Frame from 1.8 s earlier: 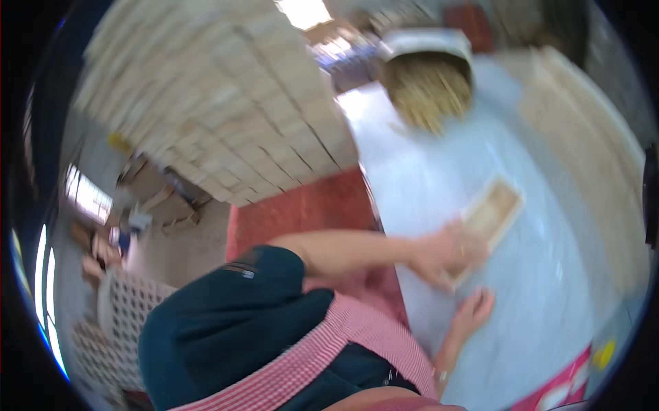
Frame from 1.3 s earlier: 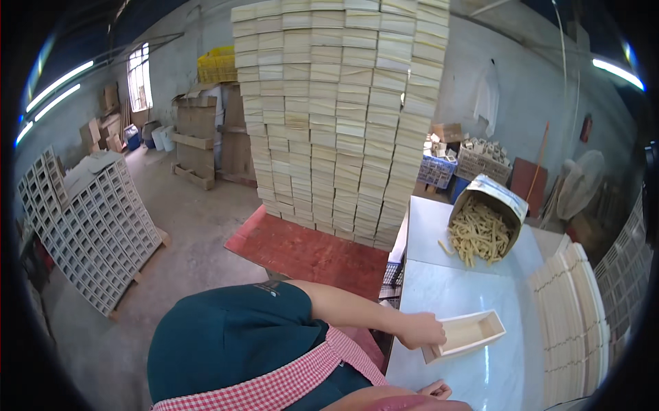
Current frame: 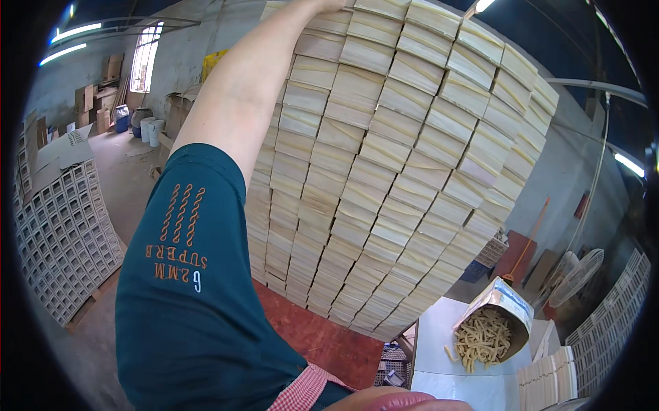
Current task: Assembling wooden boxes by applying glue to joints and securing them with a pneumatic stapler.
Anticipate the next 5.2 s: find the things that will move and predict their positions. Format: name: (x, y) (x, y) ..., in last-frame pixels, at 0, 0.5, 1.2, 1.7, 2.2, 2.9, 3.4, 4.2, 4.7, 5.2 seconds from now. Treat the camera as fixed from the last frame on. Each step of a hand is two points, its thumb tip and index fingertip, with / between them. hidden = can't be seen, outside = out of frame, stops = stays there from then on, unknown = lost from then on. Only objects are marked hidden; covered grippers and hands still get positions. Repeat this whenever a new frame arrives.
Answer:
left hand: outside (345, 10)/(339, 4) (375, 331)/(389, 319) (359, 359)/(368, 344) (367, 346)/(379, 334) (381, 335)/(388, 329) (383, 327)/(388, 320) (402, 308)/(404, 303) (405, 296)/(409, 289) (415, 283)/(418, 278)
right hand: outside outside outside/(423, 409) (401, 410)/(428, 399) stops

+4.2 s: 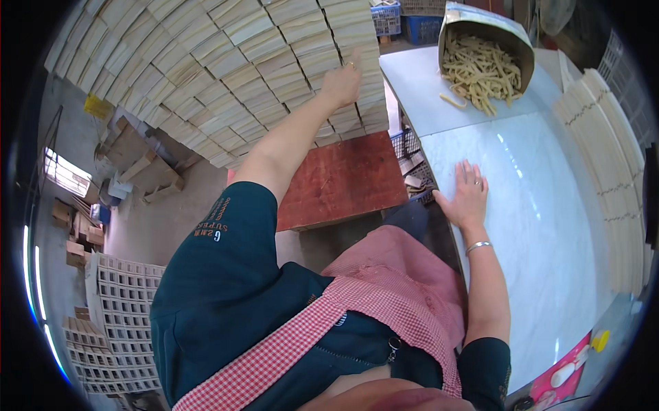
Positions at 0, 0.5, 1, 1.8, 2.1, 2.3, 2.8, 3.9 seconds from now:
left hand: (354, 84)/(355, 78) (345, 70)/(345, 62) (338, 51)/(337, 45) (333, 10)/(333, 7) outside outside outside unknown

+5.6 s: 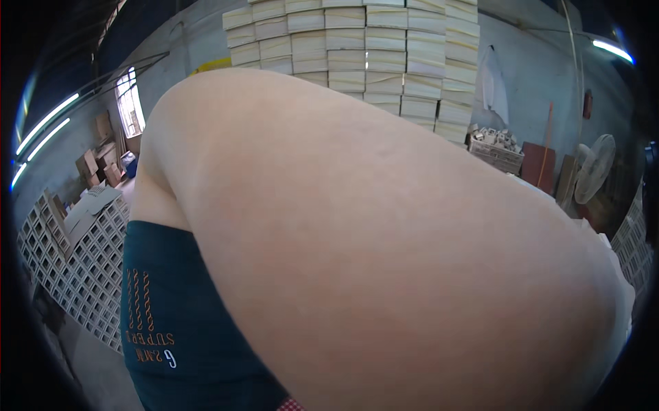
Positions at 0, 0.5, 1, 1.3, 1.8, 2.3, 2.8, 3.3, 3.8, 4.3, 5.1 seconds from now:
bunch of long grooved wooden slats: hidden hidden hidden hidden hidden hidden hidden (606, 317) (606, 319) (617, 316) (518, 378)
left hand: (397, 210)/(422, 201) (449, 268)/(455, 255) (401, 324)/(405, 301) (383, 335)/(401, 303) (385, 343)/(411, 314) (422, 356)/(451, 348) (451, 384)/(468, 373) (443, 384)/(454, 377) (444, 381)/(453, 378) (474, 372)/(488, 364) (515, 349)/(510, 353)
right hand: (440, 328)/(458, 315) (450, 321)/(466, 308) (412, 323)/(414, 319) (384, 334)/(384, 330) (390, 347)/(389, 348) (428, 366)/(427, 367) unknown

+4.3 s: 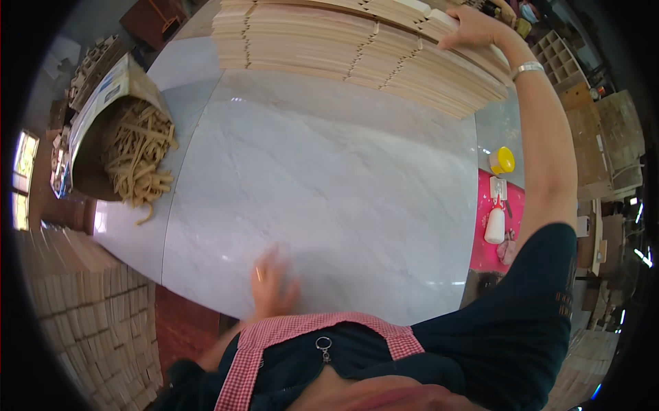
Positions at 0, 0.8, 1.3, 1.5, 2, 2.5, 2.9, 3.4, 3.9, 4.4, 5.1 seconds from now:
bunch of long grooved wooden slats: (376, 6) (334, 202) (333, 195) (327, 186) (324, 199) (324, 212) (323, 223) (324, 235) (327, 226) (326, 229) (321, 230)
left hand: (295, 278)/(289, 261) (282, 217)/(288, 214) (239, 193)/(249, 170) (231, 191)/(238, 166) (224, 217)/(230, 189) (220, 238)/(220, 208) (226, 253)/(220, 223) (215, 265)/(204, 243) (197, 240)/(178, 217) (185, 216)/(168, 204) (193, 201)/(179, 196)
right hand: (441, 48)/(445, 27) (415, 236)/(422, 214) (432, 232)/(434, 206) (427, 219)/(429, 192) (420, 244)/(423, 220) (415, 268)/(422, 246) (406, 281)/(420, 260) (401, 298)/(411, 287) (451, 279)/(460, 271) (460, 262)/(466, 256) (464, 249)/(468, 248)

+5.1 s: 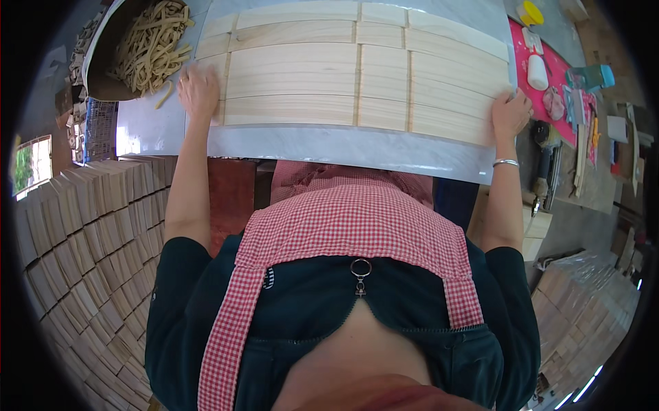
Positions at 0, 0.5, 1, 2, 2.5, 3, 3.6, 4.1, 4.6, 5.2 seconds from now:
bunch of long grooved wooden slats: (352, 67) (349, 69) (352, 68) (374, 65) (385, 55) (399, 57) (405, 59) stops
white glue bottle with red nozzle: (536, 72) (536, 72) (536, 72) (536, 72) (536, 72) (536, 72) (536, 72) (535, 68) (543, 92) (537, 75)
pneumatic stapler: (545, 159) (545, 159) (545, 159) (545, 159) (545, 159) (548, 163) (557, 165) (563, 165) stops
left hand: (212, 69)/(197, 73) (218, 57)/(207, 61) (209, 46)/(195, 45) (357, 134)/(363, 82) unknown
right hand: (508, 93)/(512, 95) (502, 77)/(506, 78) (503, 65)/(508, 66) (381, 17)/(386, 9) (394, 11)/(398, 7) (524, 110)/(540, 102) (541, 129)/(554, 129) (523, 66)/(537, 75) (548, 90)/(546, 97) (541, 72)/(542, 86)

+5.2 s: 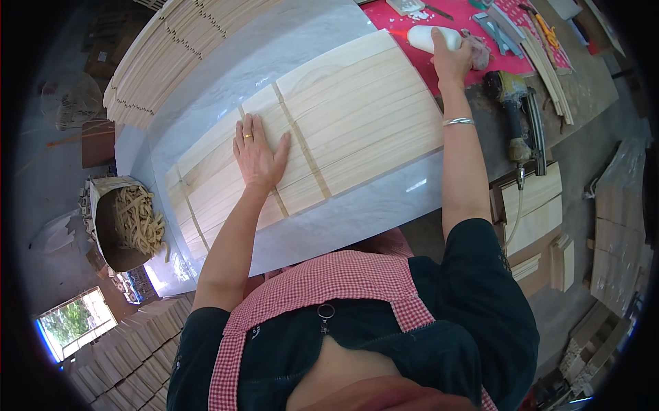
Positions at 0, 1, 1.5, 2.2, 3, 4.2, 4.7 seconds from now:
white glue bottle with red nozzle: (431, 39) (478, 101) (502, 148) (434, 40) (479, 97) (323, 82) (325, 94)
right hand: (435, 31)/(453, 40) (482, 92)/(493, 96) (507, 136)/(513, 137) (438, 28)/(454, 38) (484, 86)/(490, 91) (327, 71)/(352, 70) (326, 80)/(354, 73)

